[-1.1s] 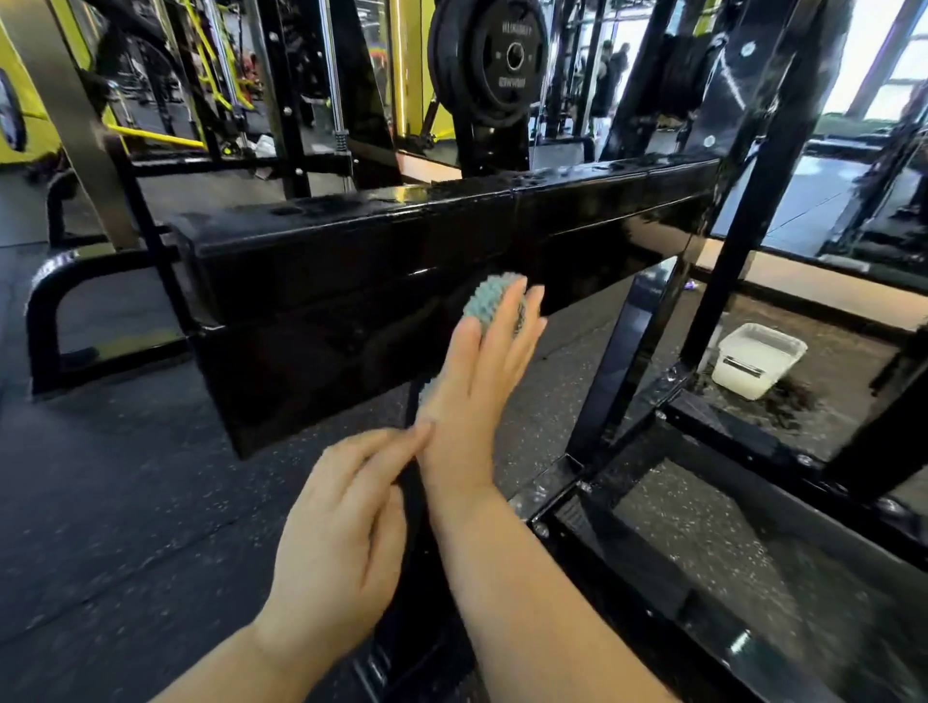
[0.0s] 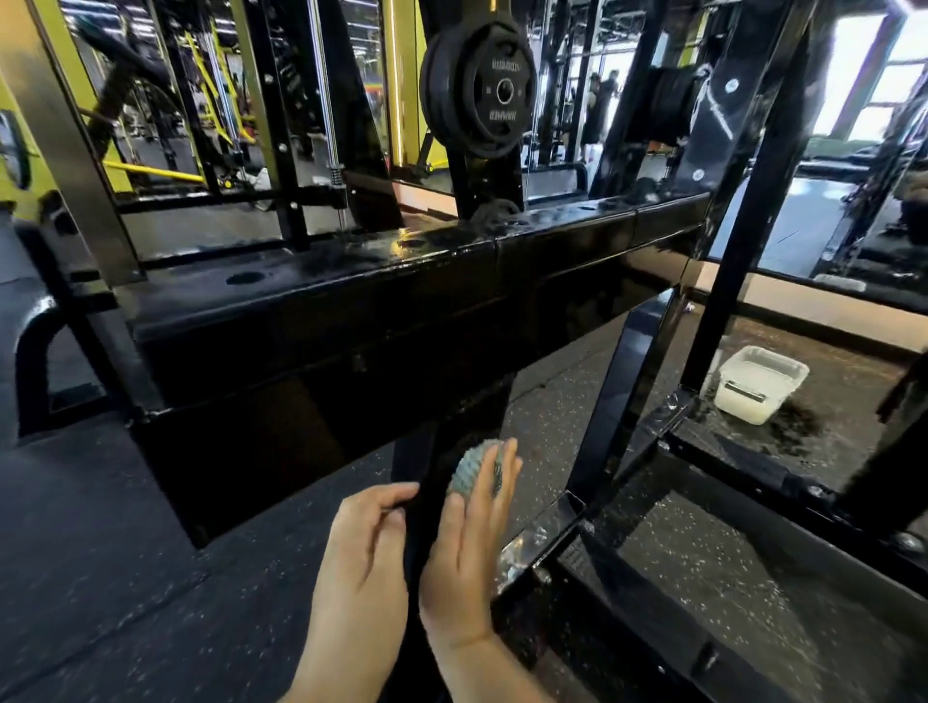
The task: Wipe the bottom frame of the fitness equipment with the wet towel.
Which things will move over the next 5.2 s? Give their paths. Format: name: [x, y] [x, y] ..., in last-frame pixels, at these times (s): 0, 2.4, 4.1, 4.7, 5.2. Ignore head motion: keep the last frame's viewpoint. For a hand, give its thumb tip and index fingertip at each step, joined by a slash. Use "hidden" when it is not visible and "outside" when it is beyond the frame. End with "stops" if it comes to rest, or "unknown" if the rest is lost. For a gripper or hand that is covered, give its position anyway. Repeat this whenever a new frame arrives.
blue-green towel: [473, 468] [446, 558] [450, 620] [466, 622] [476, 624]
left hand: [391, 505]/[424, 480] [337, 583]/[371, 574] [369, 652]/[398, 635] [357, 676]/[382, 673] [415, 693]/[438, 689]
right hand: [460, 482]/[500, 430] [405, 566]/[462, 527] [436, 620]/[466, 609] unknown

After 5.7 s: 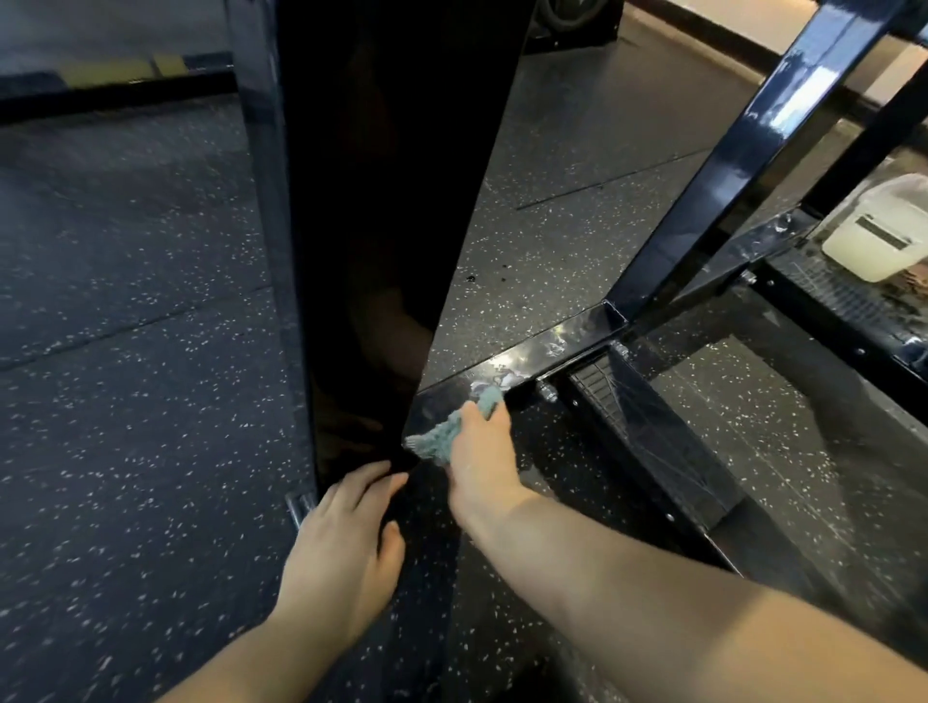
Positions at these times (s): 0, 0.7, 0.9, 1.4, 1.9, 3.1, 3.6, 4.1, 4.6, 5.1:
blue-green towel: [452, 428] [501, 348] [449, 390] [517, 356] [538, 344] [451, 383] [480, 368] [492, 371] [473, 382] [541, 343]
left hand: [395, 514]/[406, 470] [441, 486]/[454, 456] [448, 472]/[453, 410] [456, 441]/[441, 382] [456, 437]/[448, 393] [462, 448]/[454, 413] [492, 429]/[485, 392] [486, 433]/[479, 395] [463, 446]/[461, 393] [460, 437]/[456, 386]
right hand: [469, 408]/[485, 389] [494, 355]/[503, 342] [454, 413]/[441, 391] [519, 386]/[509, 363] [537, 340]/[533, 313] [447, 397]/[442, 370] [484, 390]/[481, 357] [493, 382]/[490, 342] [484, 384]/[474, 345] [489, 352]/[482, 345]

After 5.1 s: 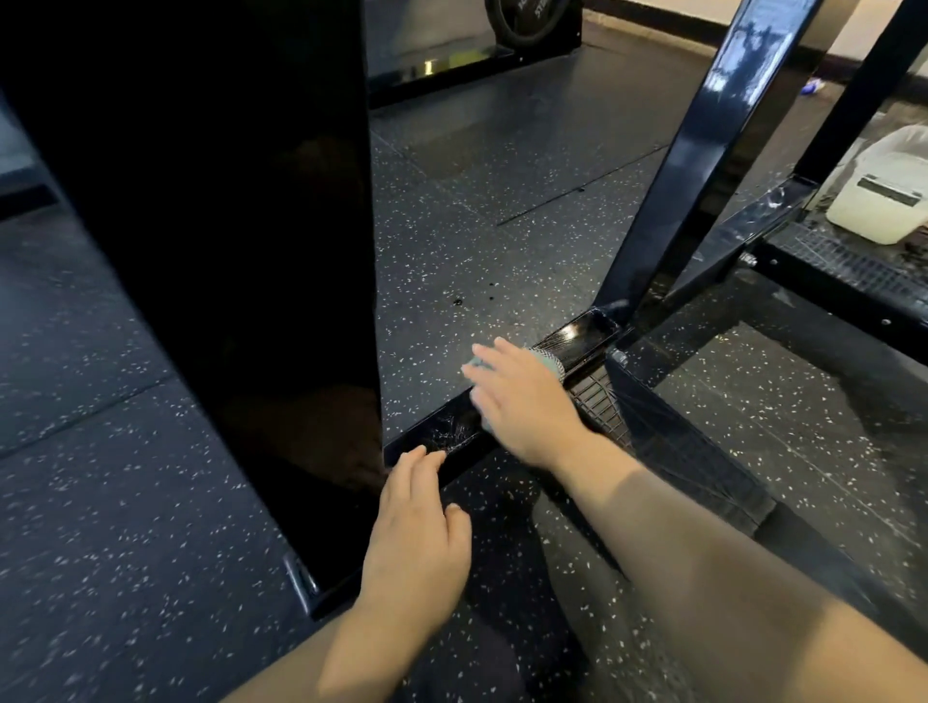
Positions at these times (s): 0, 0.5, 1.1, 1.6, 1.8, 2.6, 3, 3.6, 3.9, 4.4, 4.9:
blue-green towel: [528, 364] [464, 400] [442, 414] [495, 379] [548, 358] [570, 330] [561, 336] [537, 350] [439, 419] [360, 243] outside
left hand: [447, 481]/[437, 425] [427, 518]/[439, 496] [432, 531]/[445, 493] [451, 484]/[441, 431] [455, 480]/[446, 434] [448, 465]/[440, 427] [497, 413]/[486, 375] [467, 487]/[472, 443] [370, 529]/[404, 495] [351, 470]/[410, 401] [247, 298]/[337, 196]
right hand: [472, 382]/[467, 374] [421, 436]/[415, 413] [417, 454]/[403, 437] [483, 401]/[479, 400] [521, 374]/[525, 355] [580, 329]/[573, 313] [554, 333]/[554, 319] [502, 369]/[496, 362] [402, 429]/[392, 421] [363, 170]/[311, 136] outside

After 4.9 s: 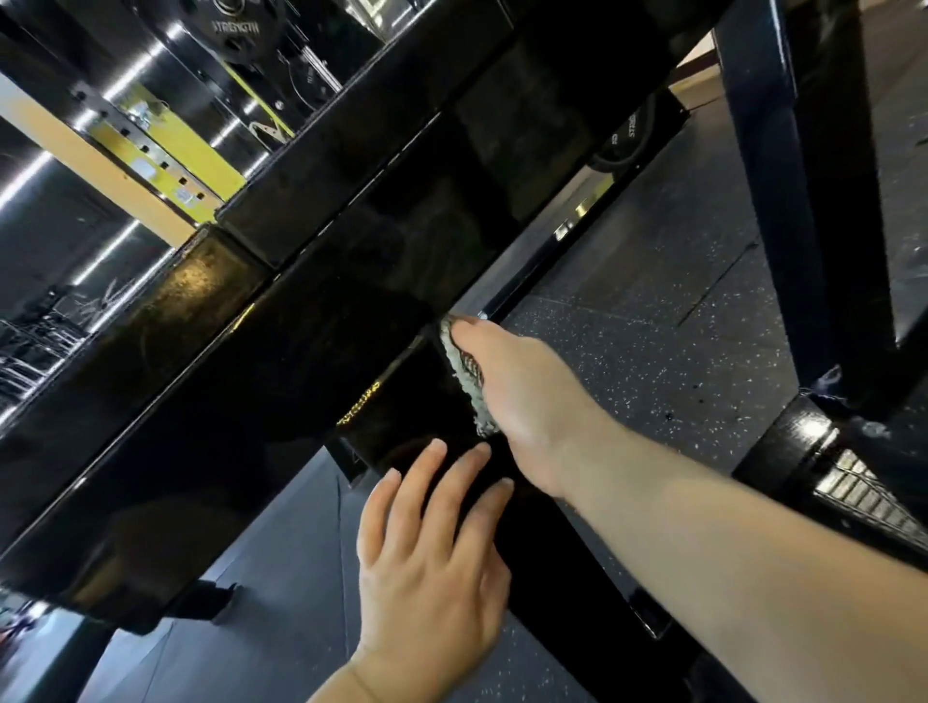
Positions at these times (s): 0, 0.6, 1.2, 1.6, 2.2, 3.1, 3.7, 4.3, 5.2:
blue-green towel: [465, 374] [464, 389] [572, 187] [721, 39] [716, 110] [803, 293] [800, 391] [850, 468] outside
left hand: [488, 541]/[508, 476] [479, 512]/[511, 484] [533, 421]/[559, 382] [594, 374]/[596, 367] [717, 153]/[736, 112] [736, 327]/[771, 320] [733, 465]/[757, 480] [759, 492]/[755, 481] outside/[903, 490]
right hand: [456, 337]/[424, 368] [463, 372]/[429, 390] [594, 147]/[552, 134] [725, 10]/outside [736, 110]/[706, 115] [805, 333]/[800, 319] [779, 395]/[781, 400] [846, 495]/[836, 464] outside

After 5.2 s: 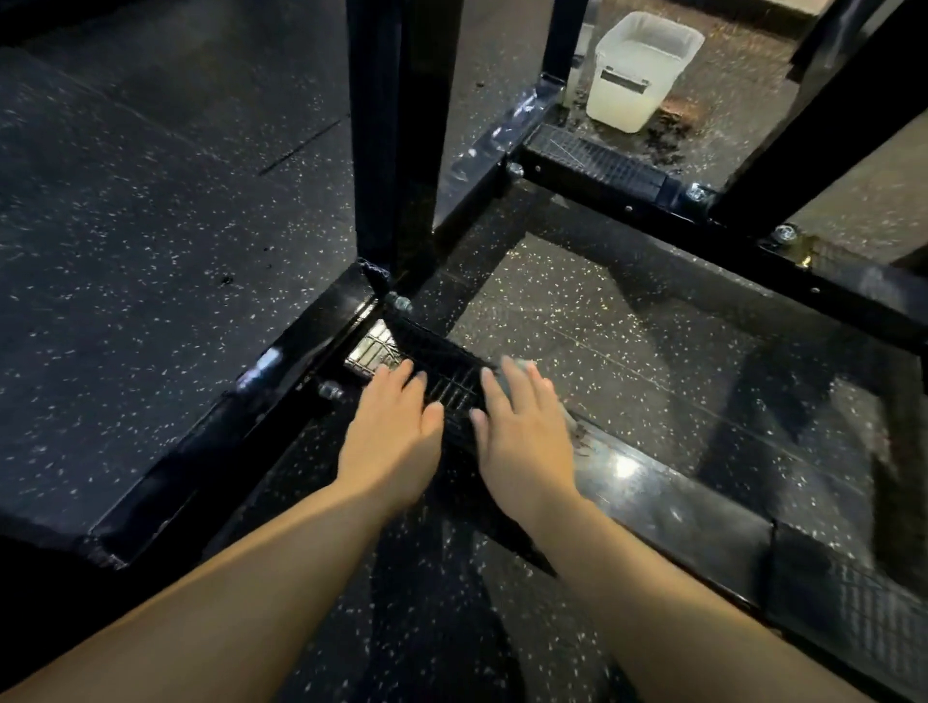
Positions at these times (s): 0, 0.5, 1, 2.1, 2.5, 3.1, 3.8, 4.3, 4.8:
blue-green towel: [522, 373] [708, 492] [708, 493] [910, 605] outside [652, 469] [747, 529] [740, 520] [876, 604]
left hand: [431, 391]/[419, 358] [560, 452]/[541, 404] [568, 425]/[546, 393] [736, 581]/[695, 501] [745, 579]/[699, 501] [540, 439]/[535, 400] [580, 410]/[573, 401] [686, 443]/[680, 424] [761, 512]/[750, 510]
right hand: [474, 400]/[489, 365] [676, 515]/[688, 485] [683, 510]/[701, 481] [910, 635]/[916, 582] outside [660, 507]/[652, 463] [736, 557]/[730, 510] [731, 570]/[724, 518] [885, 630]/[891, 582]

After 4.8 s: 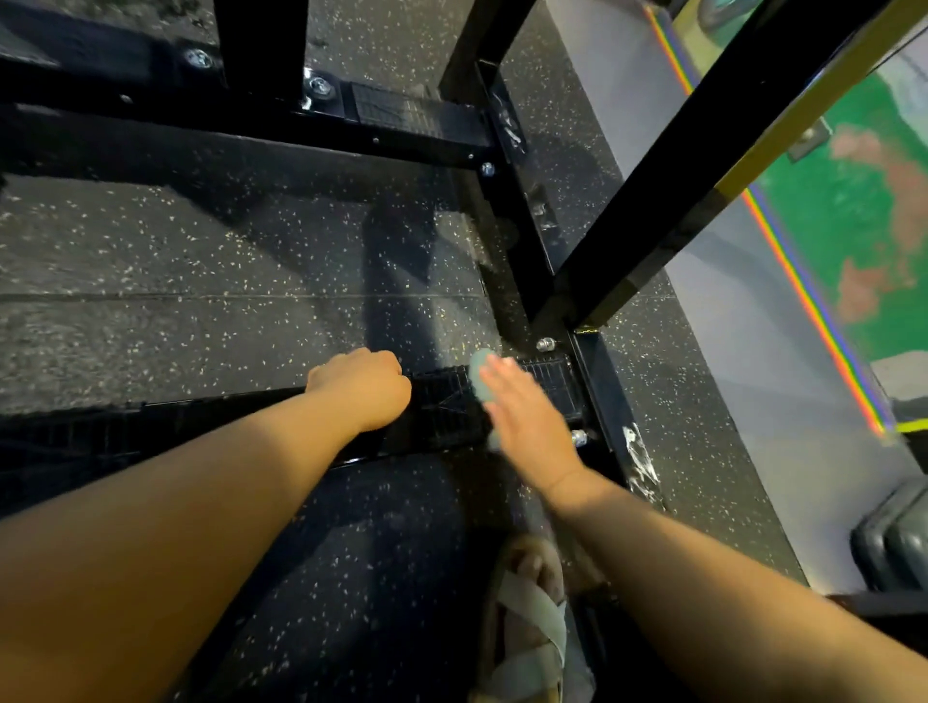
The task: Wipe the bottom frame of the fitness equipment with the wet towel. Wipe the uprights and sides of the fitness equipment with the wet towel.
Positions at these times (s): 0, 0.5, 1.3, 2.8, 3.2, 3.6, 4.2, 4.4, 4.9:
blue-green towel: [486, 381] [444, 265] hidden hidden hidden hidden hidden hidden hidden
left hand: [392, 372]/[394, 370] [349, 190]/[364, 211] unknown
right hand: [494, 396]/[488, 360] [461, 232]/[439, 211] unknown

